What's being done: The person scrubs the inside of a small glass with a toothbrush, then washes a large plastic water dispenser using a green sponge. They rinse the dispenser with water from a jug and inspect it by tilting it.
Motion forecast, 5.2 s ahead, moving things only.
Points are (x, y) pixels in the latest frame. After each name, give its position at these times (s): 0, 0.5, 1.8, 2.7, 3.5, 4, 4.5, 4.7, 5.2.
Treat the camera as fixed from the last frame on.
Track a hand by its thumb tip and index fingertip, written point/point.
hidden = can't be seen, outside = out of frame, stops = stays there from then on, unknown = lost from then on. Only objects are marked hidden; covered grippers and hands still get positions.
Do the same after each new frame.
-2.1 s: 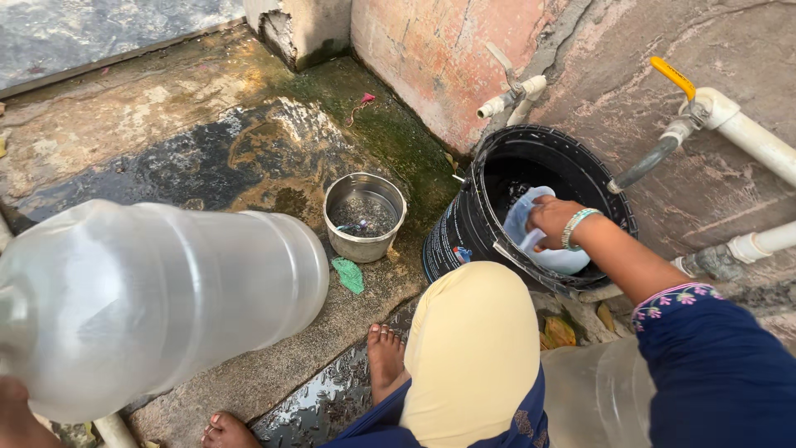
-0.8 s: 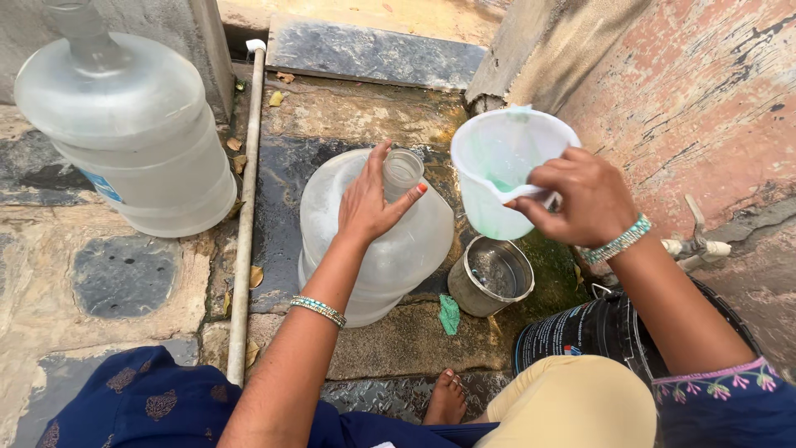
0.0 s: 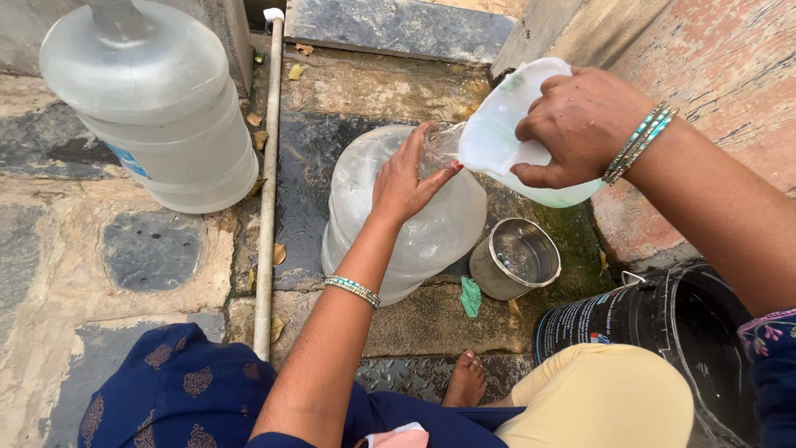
large clear plastic water bottle: (404, 214) (405, 214) (410, 210) (444, 110) (437, 151) (420, 217) (486, 162) (460, 180) (472, 193)
white plastic mug: (516, 134) (511, 117) (720, 365) hidden (710, 337) stops
left hand: (462, 166)/(430, 121) (462, 166)/(432, 127) (458, 165)/(436, 130) (200, 122)/(214, 126) (315, 138)/(289, 80) (357, 158)/(310, 138) (326, 106)/(308, 61) (365, 135)/(340, 109) unknown
right hand: (519, 169)/(544, 141) (509, 161)/(535, 131) (702, 343)/(741, 337) (672, 63)/(681, 27) (596, 211)/(575, 201) (560, 249)/(541, 263) (640, 217)/(617, 203) (615, 234)/(592, 225) (643, 205)/(617, 194)

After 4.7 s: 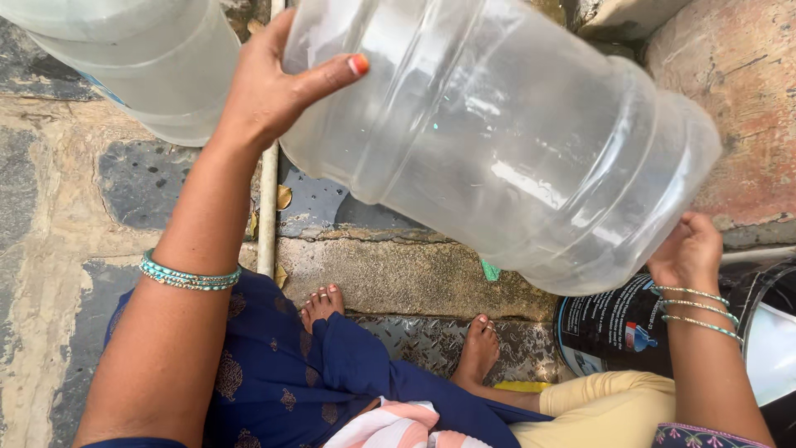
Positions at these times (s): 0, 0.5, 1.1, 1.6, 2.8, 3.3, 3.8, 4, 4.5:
large clear plastic water bottle: (491, 131) (507, 142) (423, 178) (495, 56) (447, 145) (514, 52) (447, 192) (467, 159) (445, 145)
right hand: (686, 209)/(657, 193) (744, 183)/(707, 162) (602, 219)/(581, 235) (752, 185)/(725, 160) (635, 200)/(602, 207) (775, 200)/(753, 178) (630, 210)/(606, 219) (673, 192)/(647, 193) (633, 205)/(600, 211)

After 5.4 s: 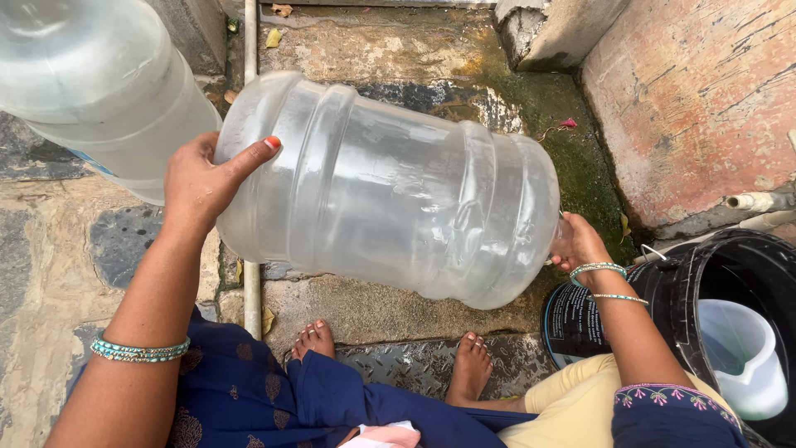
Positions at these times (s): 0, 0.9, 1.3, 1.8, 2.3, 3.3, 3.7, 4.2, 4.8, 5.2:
large clear plastic water bottle: (388, 193) (388, 179) (421, 135) (392, 184) (390, 103) (393, 75) (408, 180) (413, 87) (391, 226) (388, 76)
left hand: (273, 151)/(237, 154) (264, 151)/(230, 120) (220, 161)/(197, 102) (270, 151)/(238, 134) (168, 191)/(137, 85) (154, 141)/(177, 75) (294, 146)/(261, 132) (215, 131)/(196, 71) (303, 166)/(251, 163) (76, 116)/(145, 75)
right hand: (568, 213)/(550, 226) (597, 200)/(579, 215) (695, 171)/(672, 174) (585, 209)/(561, 226) (698, 174)/(662, 156) (713, 172)/(688, 149) (573, 205)/(549, 216) (658, 163)/(633, 158) (560, 214)/(531, 240) (681, 173)/(660, 165)

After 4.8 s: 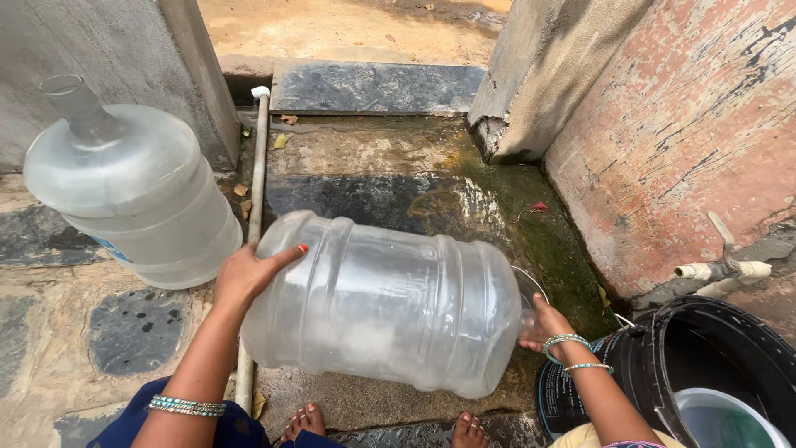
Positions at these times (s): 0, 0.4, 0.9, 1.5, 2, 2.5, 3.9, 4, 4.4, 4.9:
large clear plastic water bottle: (383, 305) (379, 183) (384, 297) (384, 291) (394, 265) (394, 240) (400, 233) (405, 221) (384, 235) (374, 200)
left hand: (305, 252)/(258, 251) (145, 223)/(192, 188) (288, 244)/(249, 240) (282, 242)/(242, 241) (278, 243)/(255, 226) (294, 241)/(251, 209) (258, 247)/(242, 211) (205, 251)/(201, 199) (273, 247)/(245, 211) (191, 253)/(200, 207)
right hand: (539, 290)/(516, 316) (628, 252)/(610, 246) (544, 281)/(521, 303) (541, 280)/(522, 296) (569, 262)/(555, 280) (571, 274)/(554, 285) (614, 249)/(589, 250) (685, 242)/(643, 227) (564, 270)/(542, 273) (612, 249)/(588, 237)

